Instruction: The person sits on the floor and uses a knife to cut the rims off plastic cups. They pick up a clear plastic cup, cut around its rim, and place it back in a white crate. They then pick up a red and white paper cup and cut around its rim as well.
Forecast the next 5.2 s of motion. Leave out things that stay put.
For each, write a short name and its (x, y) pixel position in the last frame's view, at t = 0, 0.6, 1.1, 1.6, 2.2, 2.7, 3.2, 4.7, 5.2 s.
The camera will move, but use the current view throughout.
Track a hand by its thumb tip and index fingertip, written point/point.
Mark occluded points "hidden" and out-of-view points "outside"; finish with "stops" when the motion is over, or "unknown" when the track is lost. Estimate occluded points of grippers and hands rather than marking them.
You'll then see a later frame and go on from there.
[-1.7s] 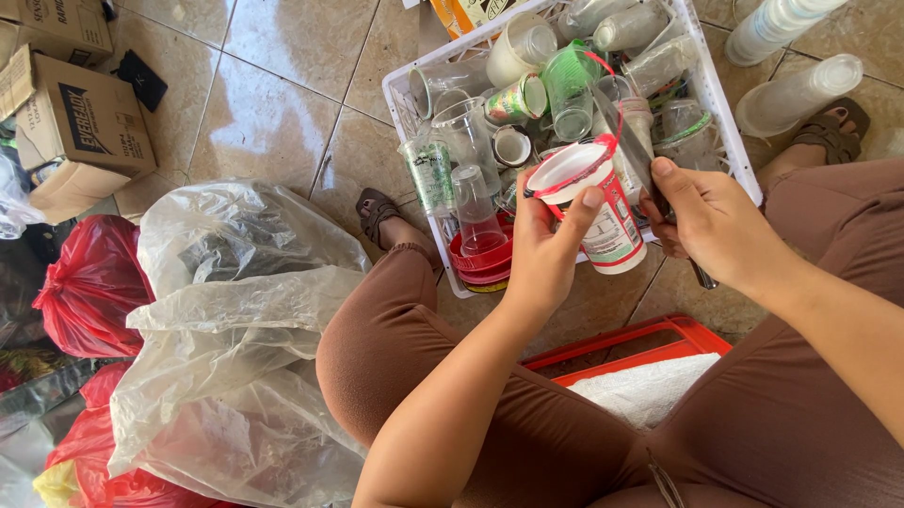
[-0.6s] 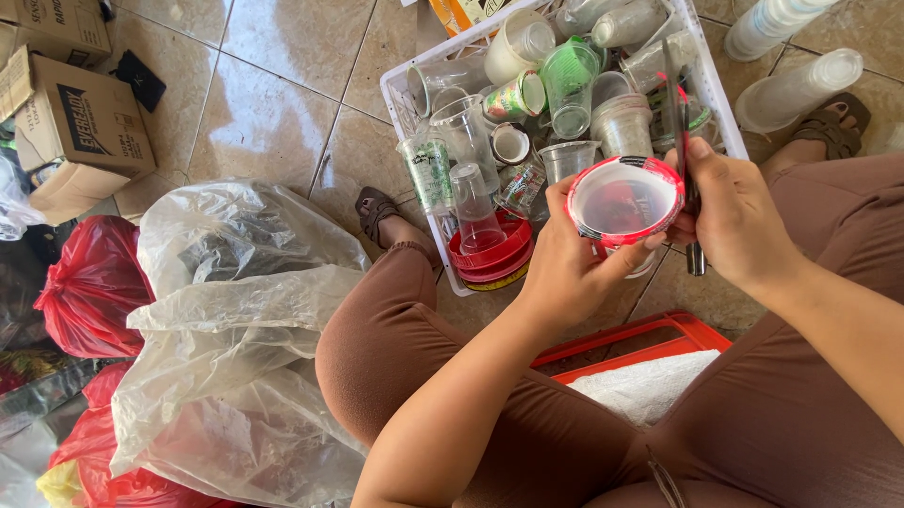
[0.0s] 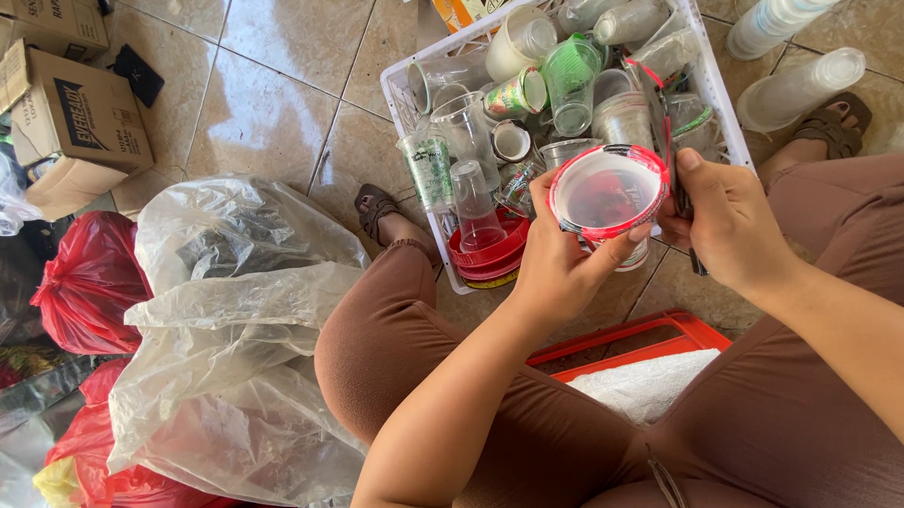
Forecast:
red and white cup: (610, 202) (590, 195) (578, 191) (555, 184) (567, 187) (602, 199) (612, 215) (610, 214) (570, 195)
metal knife: (670, 167) (654, 167) (646, 167) (632, 175) (639, 177) (661, 161) (675, 155) (671, 162) (642, 184)
left hand: (639, 236)/(592, 164) (621, 222)/(594, 170) (605, 214)/(557, 157) (567, 195)/(525, 148) (585, 200)/(551, 156) (631, 222)/(584, 163) (640, 246)/(587, 181) (641, 258)/(602, 173) (612, 224)/(566, 167)
right hand: (688, 155)/(673, 213) (675, 168)/(661, 222) (669, 168)/(673, 233) (656, 178)/(667, 233) (660, 172)/(671, 231) (682, 156)/(680, 218) (692, 149)/(673, 207) (688, 150)/(655, 209) (665, 159)/(650, 238)

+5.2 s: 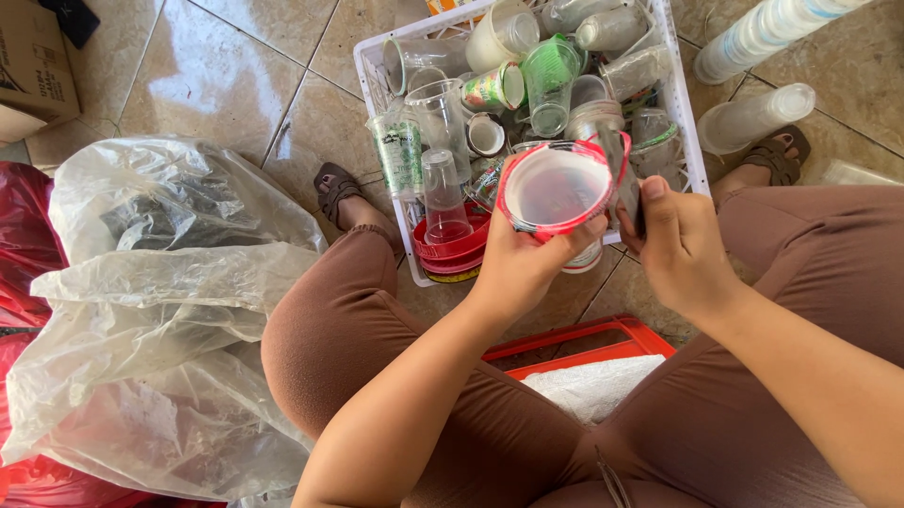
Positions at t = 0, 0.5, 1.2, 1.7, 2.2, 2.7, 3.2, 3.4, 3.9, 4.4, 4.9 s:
red and white cup: (559, 195) (522, 178) (561, 191) (580, 200) (574, 202) (556, 199) (554, 197) (554, 195) (557, 201) (571, 203) (589, 215)
metal knife: (627, 190) (609, 195) (627, 176) (643, 170) (632, 167) (607, 178) (605, 179) (603, 180) (610, 176) (627, 166) (647, 157)
left hand: (599, 228)/(557, 166) (561, 203)/(527, 152) (618, 222)/(567, 163) (627, 225)/(582, 167) (611, 209)/(573, 165) (557, 165)/(551, 162) (549, 168)/(546, 165) (545, 164)/(543, 161) (565, 166)/(557, 160) (613, 194)/(577, 160) (644, 220)/(598, 182)
right hand: (653, 169)/(629, 246) (641, 178)/(630, 250) (650, 172)/(622, 226) (669, 165)/(632, 230) (652, 172)/(615, 217) (624, 199)/(603, 224) (624, 197)/(605, 223) (624, 198)/(611, 230) (628, 194)/(612, 224) (641, 186)/(615, 208) (658, 173)/(632, 192)

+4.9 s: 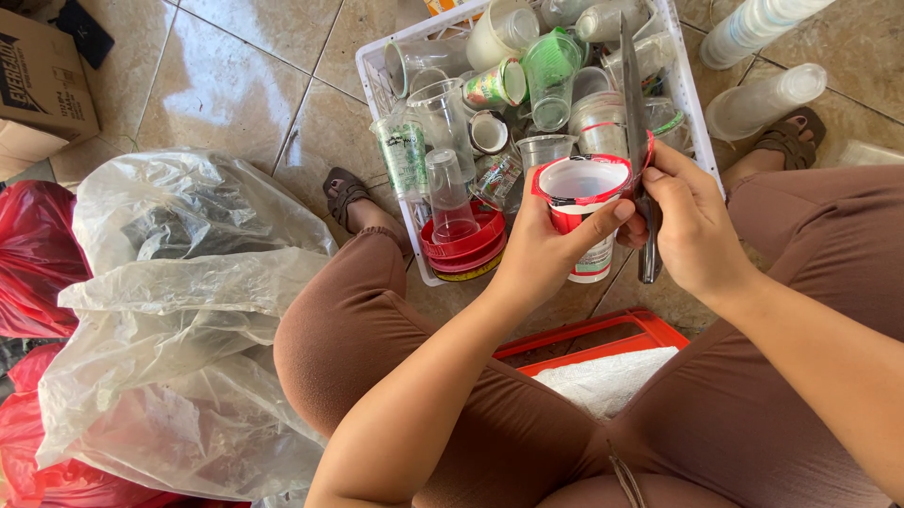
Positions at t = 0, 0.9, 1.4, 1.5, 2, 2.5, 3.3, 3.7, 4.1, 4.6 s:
red and white cup: (582, 209) (577, 205) (561, 193) (557, 192) (539, 183) (526, 175) (515, 176) (518, 177) (526, 181) (534, 185)
metal knife: (638, 148) (635, 147) (621, 157) (618, 157) (610, 164) (601, 170) (590, 181) (590, 184) (595, 182) (597, 174)
left hand: (635, 212)/(592, 175) (575, 202)/(575, 160) (567, 191)/(550, 152) (565, 189)/(546, 151) (549, 181)/(524, 140) (534, 173)/(508, 134) (515, 165)/(493, 135) (509, 166)/(490, 136) (524, 169)/(507, 138) (524, 171)/(520, 138)
right hand: (650, 165)/(625, 185) (648, 178)/(616, 177) (638, 176)/(621, 208) (638, 176)/(621, 210) (631, 183)/(618, 217) (621, 187)/(617, 225) (610, 198)/(608, 231) (612, 199)/(609, 233) (614, 196)/(612, 230) (630, 196)/(612, 214)

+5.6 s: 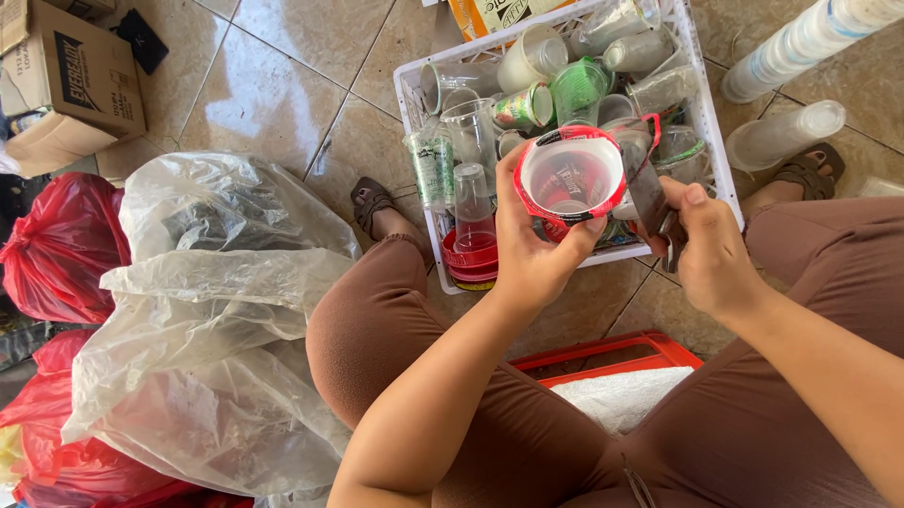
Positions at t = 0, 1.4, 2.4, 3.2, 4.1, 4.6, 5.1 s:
red and white cup: (569, 181) (604, 217) (639, 240) (622, 221) (615, 218) (611, 214) (595, 204)
metal knife: (650, 198) (671, 205) (706, 216) (676, 229) (687, 196) (679, 205) (660, 202)
left hand: (591, 221)/(544, 143) (625, 269)/(569, 180) (647, 290)/(603, 198) (633, 269)/(580, 174) (635, 263)/(566, 181) (638, 258)/(560, 181) (634, 245)/(545, 174)
right hand: (696, 186)/(626, 212) (705, 179)/(654, 226) (712, 188)/(671, 226) (701, 181)/(666, 247) (708, 178)/(662, 229) (704, 195)/(658, 230) (677, 203)/(645, 236)

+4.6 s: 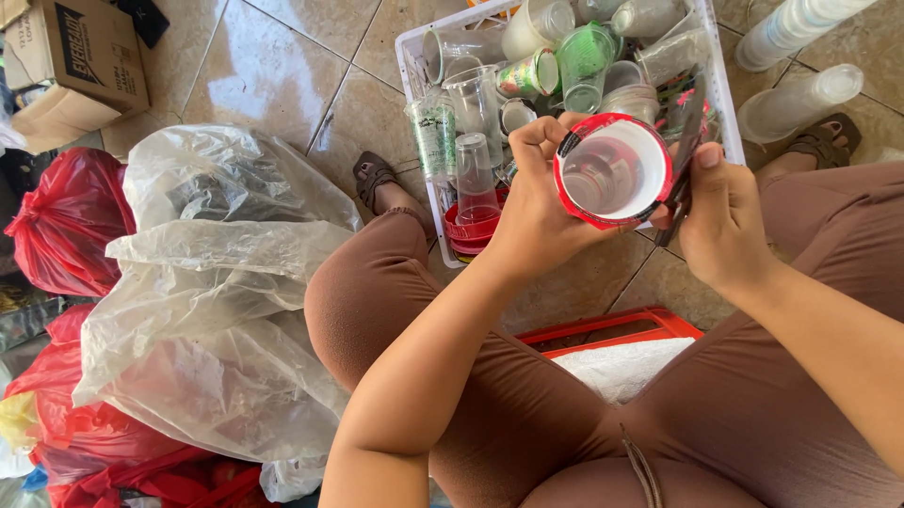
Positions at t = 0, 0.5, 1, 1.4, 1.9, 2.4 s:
red and white cup: (612, 171) (596, 161) (587, 144) (581, 126) (585, 114) (590, 103)
metal knife: (684, 162) (664, 159) (658, 136) (651, 124) (654, 120) (660, 127)
left hand: (639, 218)/(560, 136) (635, 203)/(545, 130) (624, 183)/(562, 114) (621, 165)/(535, 100) (634, 150)/(543, 80) (641, 149)/(538, 79)
right hand: (709, 149)/(662, 191) (681, 158)/(647, 196) (674, 148)/(638, 189) (671, 139)/(636, 184) (680, 127)/(641, 176) (684, 127)/(660, 185)

